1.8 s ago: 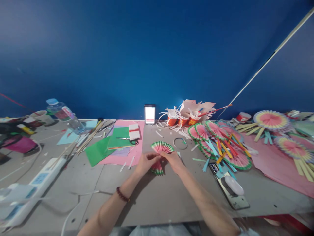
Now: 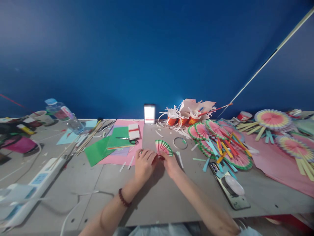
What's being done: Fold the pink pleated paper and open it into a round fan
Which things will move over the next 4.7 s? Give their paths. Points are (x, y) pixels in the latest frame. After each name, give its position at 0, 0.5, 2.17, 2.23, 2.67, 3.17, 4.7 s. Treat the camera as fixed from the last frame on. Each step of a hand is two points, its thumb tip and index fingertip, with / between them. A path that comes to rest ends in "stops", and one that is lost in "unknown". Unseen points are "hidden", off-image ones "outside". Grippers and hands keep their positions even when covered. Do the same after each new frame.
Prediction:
right hand: (159, 151)/(161, 152) (159, 150)/(161, 153) (158, 151)/(160, 153) (158, 151)/(160, 152) (158, 151)/(160, 151) (159, 150)/(160, 151) (168, 146)/(164, 144)

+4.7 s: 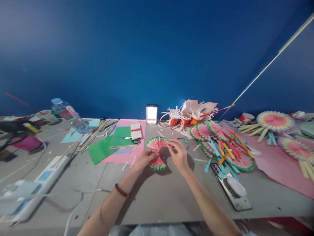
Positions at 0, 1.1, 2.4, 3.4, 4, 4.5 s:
pink pleated paper fan with green edge: (158, 153) (153, 147) (152, 150) (152, 150) (157, 156) (157, 156)
left hand: (160, 154)/(158, 154) (155, 149)/(155, 149) (151, 145)/(154, 149) (154, 148)/(155, 149) (159, 156)/(158, 158) (158, 155)/(157, 157)
right hand: (170, 146)/(167, 144) (158, 154)/(158, 152) (156, 158)/(157, 156) (163, 153)/(160, 153) (166, 148)/(163, 146) (167, 147)/(164, 148)

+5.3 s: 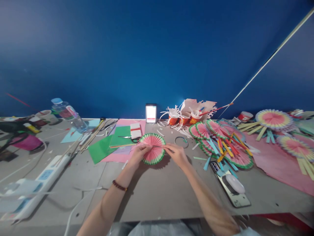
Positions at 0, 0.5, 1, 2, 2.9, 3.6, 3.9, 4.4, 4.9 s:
pink pleated paper fan with green edge: (153, 148) (152, 148) (153, 148) (154, 145) (160, 150) (160, 151) (163, 150) stops
left hand: (153, 146)/(153, 149) (152, 146)/(153, 147) (154, 147)/(154, 148) (155, 148)/(154, 147) (160, 153)/(159, 152) (162, 154)/(160, 155) (161, 154)/(162, 155) (161, 153)/(162, 155) (161, 153)/(159, 164)
right hand: (165, 148)/(161, 147) (162, 150)/(161, 146) (165, 146)/(162, 147) (165, 149)/(162, 150) (159, 150)/(158, 152) (159, 151)/(159, 153) (160, 150)/(161, 153) stops

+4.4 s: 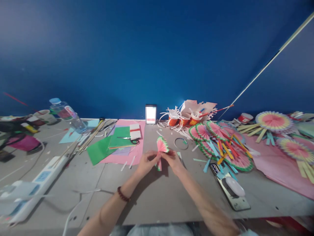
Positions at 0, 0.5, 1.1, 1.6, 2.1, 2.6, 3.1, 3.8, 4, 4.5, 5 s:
pink pleated paper fan with green edge: (161, 152) (162, 150) (163, 151) (162, 151) (163, 150) (159, 152) (157, 152) (150, 144) (150, 144) (152, 145) (152, 147)
left hand: (161, 155)/(162, 156) (160, 155)/(159, 165) (161, 155)/(160, 165) (160, 156)/(159, 165) (161, 155)/(160, 166) (159, 155)/(160, 154) (159, 154)/(157, 156) (151, 147)/(152, 147) (151, 146)/(151, 147) (155, 149)/(153, 146) (156, 150)/(154, 152)
right hand: (160, 153)/(160, 153) (161, 152)/(162, 153) (160, 151)/(162, 152) (160, 153)/(160, 154) (160, 152)/(161, 154) (163, 148)/(162, 147) (168, 147)/(164, 147) (161, 152)/(160, 148) (159, 153)/(160, 147) (164, 150)/(163, 146) (165, 150)/(162, 146)

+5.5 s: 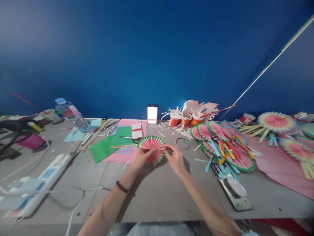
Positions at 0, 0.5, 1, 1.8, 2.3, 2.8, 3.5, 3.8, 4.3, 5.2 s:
left hand: (157, 149)/(156, 147) (157, 150)/(157, 148) (157, 150)/(156, 148) (157, 149)/(156, 148) (156, 148)/(156, 151) (157, 151)/(153, 155) (157, 151)/(155, 150) (157, 151)/(156, 151) unknown

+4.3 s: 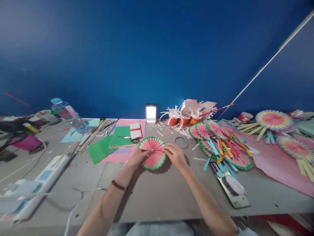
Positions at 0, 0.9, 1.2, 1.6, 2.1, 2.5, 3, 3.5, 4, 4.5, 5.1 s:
pink pleated paper fan with green edge: (152, 153) (152, 153) (153, 153) (156, 150) (156, 152) (156, 152) (157, 151) (158, 148) stops
thin roll of double-sided tape: (181, 142) (181, 142) (181, 142) (181, 142) (181, 142) (181, 142) (181, 140) (171, 142) (167, 146) (175, 149) (170, 152)
right hand: (163, 150)/(161, 151) (163, 149)/(162, 152) (164, 148)/(163, 151) (167, 146)/(165, 149) (165, 148)/(164, 150) (170, 146)/(170, 142) (183, 145)/(181, 146) (175, 149)/(173, 149) (175, 156)/(170, 156) (174, 156)/(173, 156) (172, 156)/(172, 159)

